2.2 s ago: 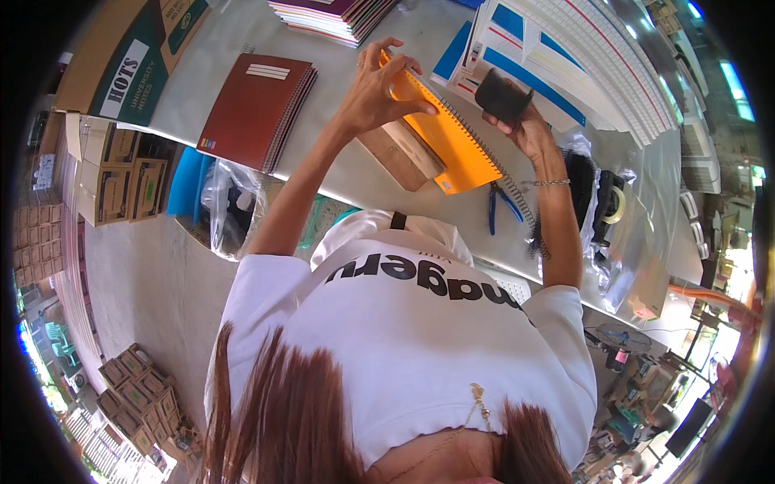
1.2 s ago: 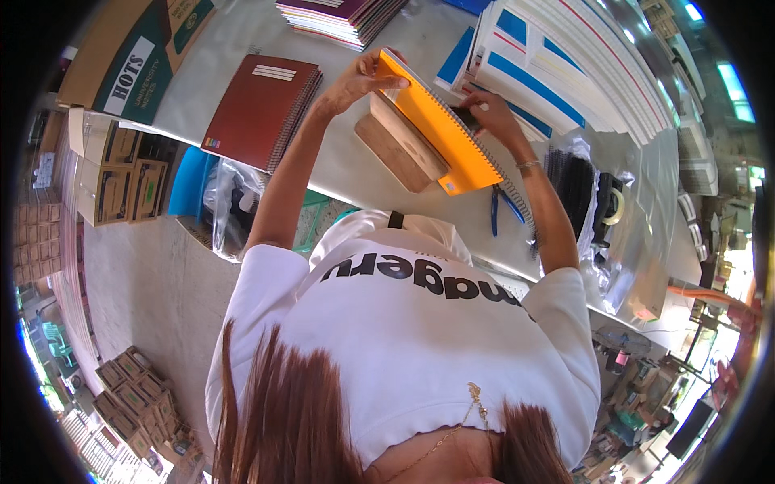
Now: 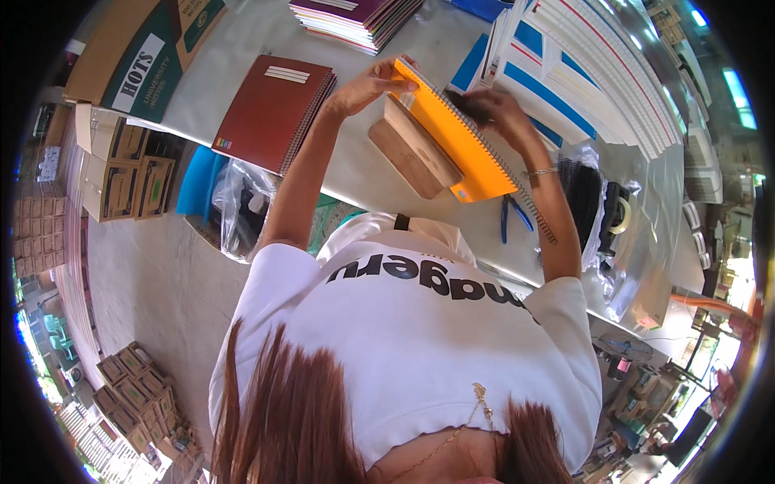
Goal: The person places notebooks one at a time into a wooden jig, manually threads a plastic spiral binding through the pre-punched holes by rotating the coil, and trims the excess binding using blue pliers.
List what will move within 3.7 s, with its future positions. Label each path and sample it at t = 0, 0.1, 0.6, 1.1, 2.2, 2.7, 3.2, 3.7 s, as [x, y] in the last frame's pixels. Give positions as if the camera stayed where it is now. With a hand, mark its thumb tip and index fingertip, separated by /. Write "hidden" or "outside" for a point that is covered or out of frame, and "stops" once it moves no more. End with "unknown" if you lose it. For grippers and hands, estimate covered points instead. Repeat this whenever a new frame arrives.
orange notebook: [455, 136] [452, 135] [435, 131] [447, 136] [440, 135] [448, 138] [469, 145] [482, 154]
black rubber pad: [470, 106] [465, 100] [444, 99] [457, 112] [433, 87] [442, 106] [476, 126] [505, 146]
wooden jig: [413, 149] [413, 149] [413, 149] [413, 149] [413, 149] [413, 149] [443, 169] [459, 178]
black spiral coil: [475, 133] [474, 138] [451, 142] [462, 133] [448, 133] [453, 131] [474, 124] [484, 144]
left hand: [417, 91]/[416, 78] [418, 92]/[417, 78] [412, 87]/[413, 79] [411, 85]/[420, 65] [410, 84]/[412, 47] [416, 90]/[423, 64] [425, 120]/[419, 114] [433, 137]/[427, 122]
right hand: [475, 99]/[467, 93] [473, 93]/[462, 86] [452, 95]/[443, 91] [462, 102]/[456, 99] [442, 82]/[436, 78] [453, 102]/[445, 96] [519, 207]/[530, 193] [504, 217]/[525, 214]

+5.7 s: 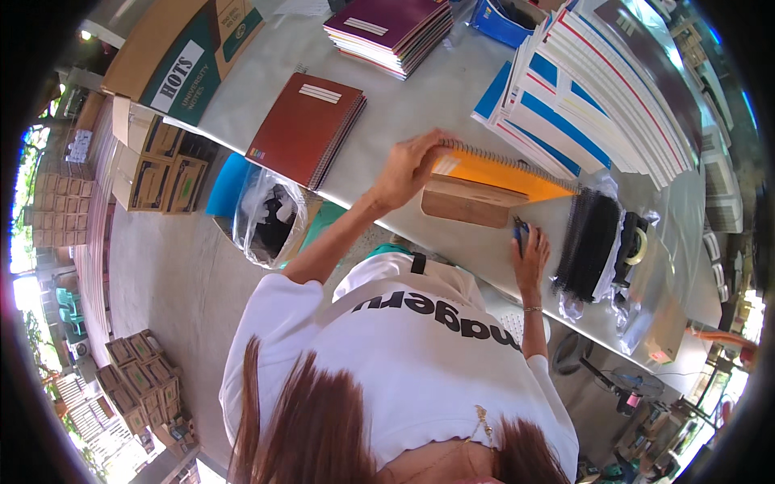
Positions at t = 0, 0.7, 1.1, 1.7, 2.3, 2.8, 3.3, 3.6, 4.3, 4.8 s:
orange notebook: [499, 174] [299, 120] [300, 125] [308, 123] stops
purple notebook: [660, 60] [660, 60] [660, 60] [660, 60] [683, 103] [669, 96] [649, 157] [640, 166] [570, 195] [491, 172]
blue pliers: [521, 232] [527, 235] [526, 233] [529, 235] [535, 240] [557, 241] stops
black spiral coil: [509, 162] [335, 137] [333, 138] [351, 136] stops
left hand: [439, 145]/[449, 135] [239, 139]/[239, 137] [243, 143]/[242, 142] [302, 84]/[283, 69] [646, 100]/[655, 57] [634, 98]/[652, 90] [595, 171]/[636, 146] [575, 117]/[527, 31] [552, 179]/[552, 155] [453, 182]/[449, 159]
right hand: [513, 242]/[529, 223] [518, 241]/[536, 226] [518, 240]/[536, 225] [515, 240]/[533, 225] [518, 239]/[537, 225] [690, 223]/[686, 202] [662, 227]/[669, 209] [641, 225]/[655, 216] [566, 213]/[580, 205] [512, 209]/[525, 195]

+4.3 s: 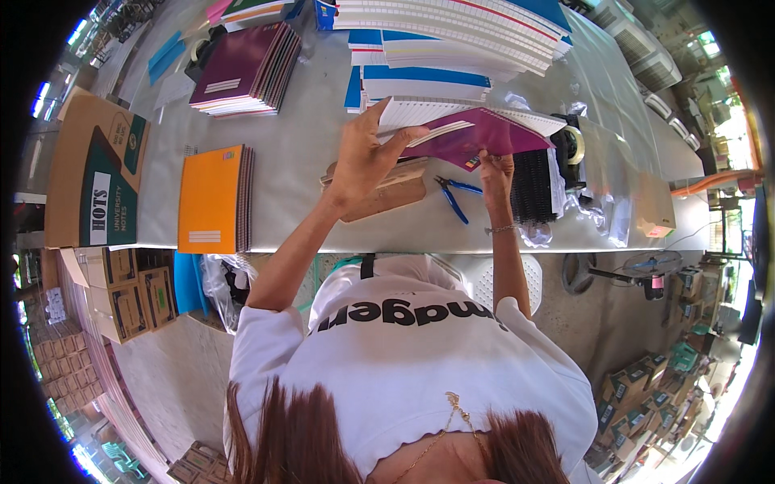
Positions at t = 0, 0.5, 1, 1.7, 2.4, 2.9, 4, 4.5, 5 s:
purple notebook: [466, 133] [386, 154] [351, 160] [352, 161] [336, 155] [339, 152] [338, 164] [333, 154] [331, 152]
black spiral coil: hidden hidden hidden hidden [497, 171] [448, 163] [438, 196] [431, 168] [457, 204]
left hand: [422, 131]/[414, 109] [350, 184]/[337, 165] [297, 161]/[282, 132] [263, 129]/[267, 115] [426, 172]/[410, 156] [425, 167]/[414, 157] [412, 196]/[411, 182] [422, 174]/[419, 151] [405, 193]/[415, 180]
right hand: [481, 151]/[490, 136] [429, 175]/[436, 156] [523, 202]/[535, 189] [557, 199]/[561, 198] [484, 171]/[485, 162] [441, 166]/[441, 155] [433, 199]/[429, 189] [431, 174]/[436, 163] [433, 169]/[429, 160]

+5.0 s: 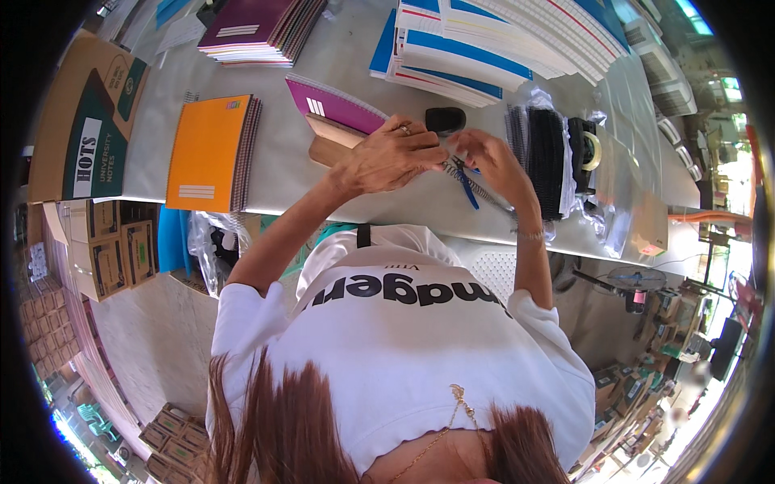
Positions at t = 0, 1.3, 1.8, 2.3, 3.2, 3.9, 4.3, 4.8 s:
purple notebook: [349, 114] [378, 132] [359, 122] [356, 116] [365, 122] [385, 131] stops
black rubber pad: [446, 120] [473, 138] [456, 141] [453, 162] [429, 128] [438, 114] [432, 105] [412, 109]
black spiral coil: [477, 189] [473, 165] [468, 178] [469, 202] [457, 180] [455, 163] [451, 158] [447, 154]
left hand: [427, 168]/[440, 157] [426, 156]/[407, 122] [416, 160]/[406, 129] [409, 164]/[402, 134] [420, 163]/[414, 96] [390, 134]/[367, 103] [392, 131]/[368, 98] [375, 117]/[356, 80]
right hand: [458, 148]/[454, 139] [491, 152]/[466, 128] [448, 157]/[440, 139] [442, 171]/[431, 144] [423, 136]/[418, 114] [424, 122]/[423, 110] [425, 114]/[422, 107] [407, 106]/[402, 108]

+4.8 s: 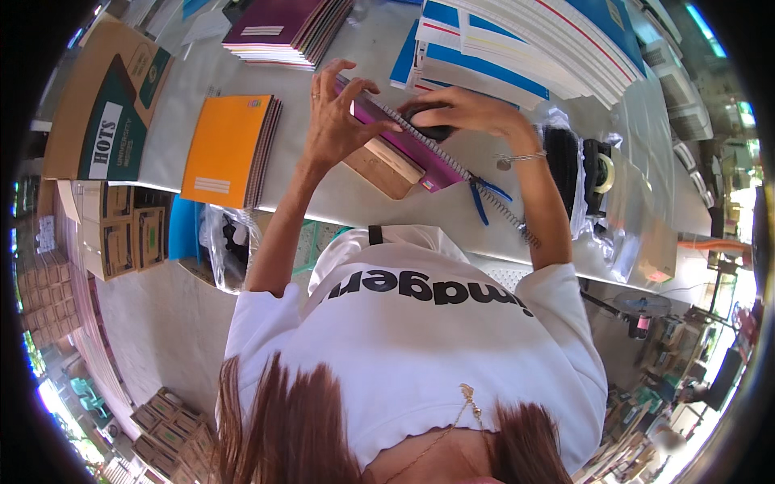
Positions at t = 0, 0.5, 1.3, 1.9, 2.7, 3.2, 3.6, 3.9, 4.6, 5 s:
black rubber pad: [429, 122] [430, 121] [430, 122] [446, 103] [405, 104] [410, 108] [418, 111] [403, 92] [422, 69] [408, 83]
black spiral coil: [460, 169] [451, 158] [444, 150] [445, 155] [445, 156] [425, 158] [435, 147] [434, 141] [436, 133] [432, 135]
left hand: [392, 128]/[374, 90] [382, 118]/[344, 59] [371, 108]/[355, 67] [378, 110]/[371, 81] [373, 105]/[368, 77] [372, 100]/[366, 64] [374, 97]/[370, 61] [368, 98]/[362, 60] stops
right hand: [424, 119]/[419, 121] [416, 131]/[415, 123] [420, 131]/[423, 120] [434, 107]/[414, 102] [416, 83]/[400, 92] [420, 95]/[415, 106] [417, 93]/[414, 100] [407, 80]/[396, 93] [414, 79]/[398, 86] [401, 73]/[397, 85]

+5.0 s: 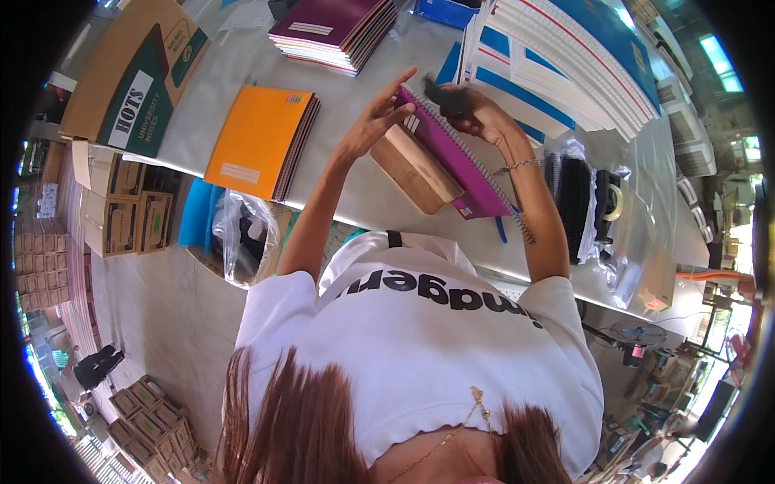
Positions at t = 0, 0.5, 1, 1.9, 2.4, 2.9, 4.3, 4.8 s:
purple notebook: [451, 155] [455, 154] [467, 155] [468, 164] [470, 166] [469, 166] [209, 89] [255, 144]
black rubber pad: [449, 100] [445, 103] [451, 115] [465, 142] stops
blue pliers: [505, 226] [505, 226] [505, 226] [428, 187] [407, 165] [407, 169] [514, 226] [514, 228]
black spiral coil: [467, 151] [471, 148] [478, 130] [473, 153] [474, 154] [473, 153] [225, 67] [293, 152]
left hand: [415, 108]/[412, 71] [416, 106]/[417, 71] [421, 111]/[421, 102] [420, 137]/[424, 127] [410, 144]/[425, 132] [404, 144]/[424, 131] [159, 55]/[169, 40] [314, 122]/[304, 91]
right hand: [445, 90]/[440, 100] [446, 98]/[442, 105] [484, 142]/[487, 128] [420, 201]/[457, 176] [394, 187]/[430, 165] [392, 187]/[422, 172] [505, 230]/[527, 225] [505, 230]/[527, 224]

